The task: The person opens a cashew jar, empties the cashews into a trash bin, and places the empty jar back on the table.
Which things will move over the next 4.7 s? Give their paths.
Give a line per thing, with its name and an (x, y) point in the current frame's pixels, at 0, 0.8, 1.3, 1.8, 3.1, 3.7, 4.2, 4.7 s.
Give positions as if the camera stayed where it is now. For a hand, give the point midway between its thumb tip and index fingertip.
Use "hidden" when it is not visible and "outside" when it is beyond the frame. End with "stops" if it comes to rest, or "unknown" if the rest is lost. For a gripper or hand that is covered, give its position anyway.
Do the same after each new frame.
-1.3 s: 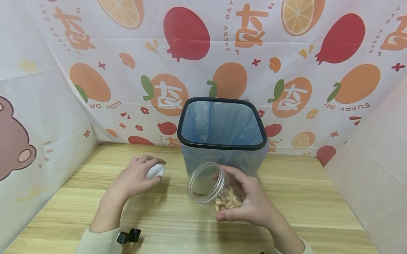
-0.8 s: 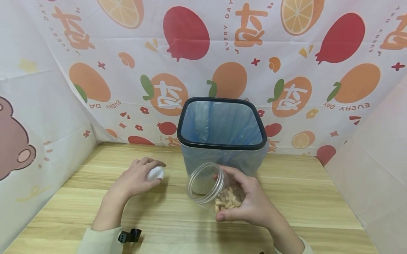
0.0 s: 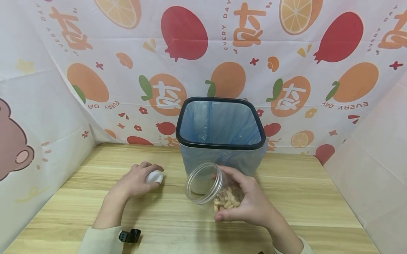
clear plastic jar: (215, 189) (215, 189) (216, 189) (215, 189) (220, 189) (237, 175) (258, 157) (264, 137)
white round lid: (153, 178) (152, 181) (152, 182) (151, 184) (150, 189) stops
cashews: (226, 200) (227, 200) (227, 200) (227, 201) (230, 199) (248, 189) (269, 173) (276, 155)
left hand: (149, 178) (148, 182) (148, 185) (150, 186) (189, 149) stops
right hand: (205, 193) (205, 193) (205, 192) (205, 193) (209, 191) (227, 178) (248, 159) (254, 138)

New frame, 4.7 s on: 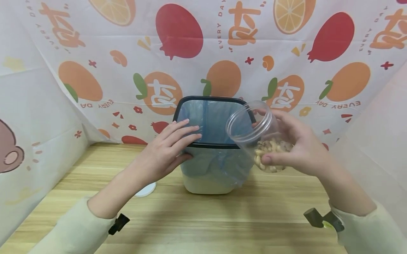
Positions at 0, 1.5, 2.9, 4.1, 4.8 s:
clear plastic jar: (259, 135) (265, 112) (261, 110) stops
cashews: (272, 153) (276, 128) (269, 117) (271, 116) (266, 117)
right hand: (249, 136) (255, 111) (247, 112) stops

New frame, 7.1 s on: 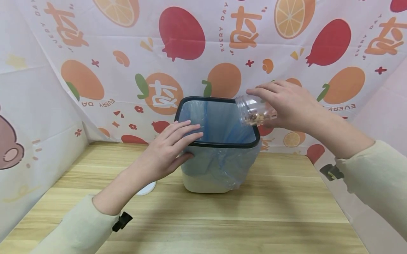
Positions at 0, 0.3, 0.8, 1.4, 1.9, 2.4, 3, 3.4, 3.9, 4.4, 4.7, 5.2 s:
clear plastic jar: (256, 109) (256, 109) (255, 109) (254, 109) (253, 109) (251, 107) (247, 107) (246, 106) (245, 106) (244, 105) (244, 105) (257, 107)
cashews: (257, 118) (257, 118) (256, 117) (255, 118) (249, 120) (249, 119) (248, 117) (249, 118) (250, 116) (251, 115) hidden hidden

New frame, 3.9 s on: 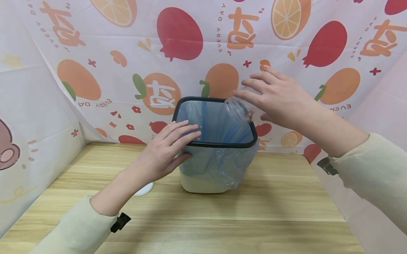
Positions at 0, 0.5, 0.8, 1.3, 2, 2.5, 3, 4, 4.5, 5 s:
clear plastic jar: (243, 106) (242, 105) (242, 105) (255, 107) (268, 108) (276, 115) (279, 127) (276, 151) (272, 159) (268, 165)
right hand: (239, 107) (239, 104) (238, 105) (243, 106) (256, 108) (265, 113) (271, 122) (269, 147) (265, 155) (261, 160)

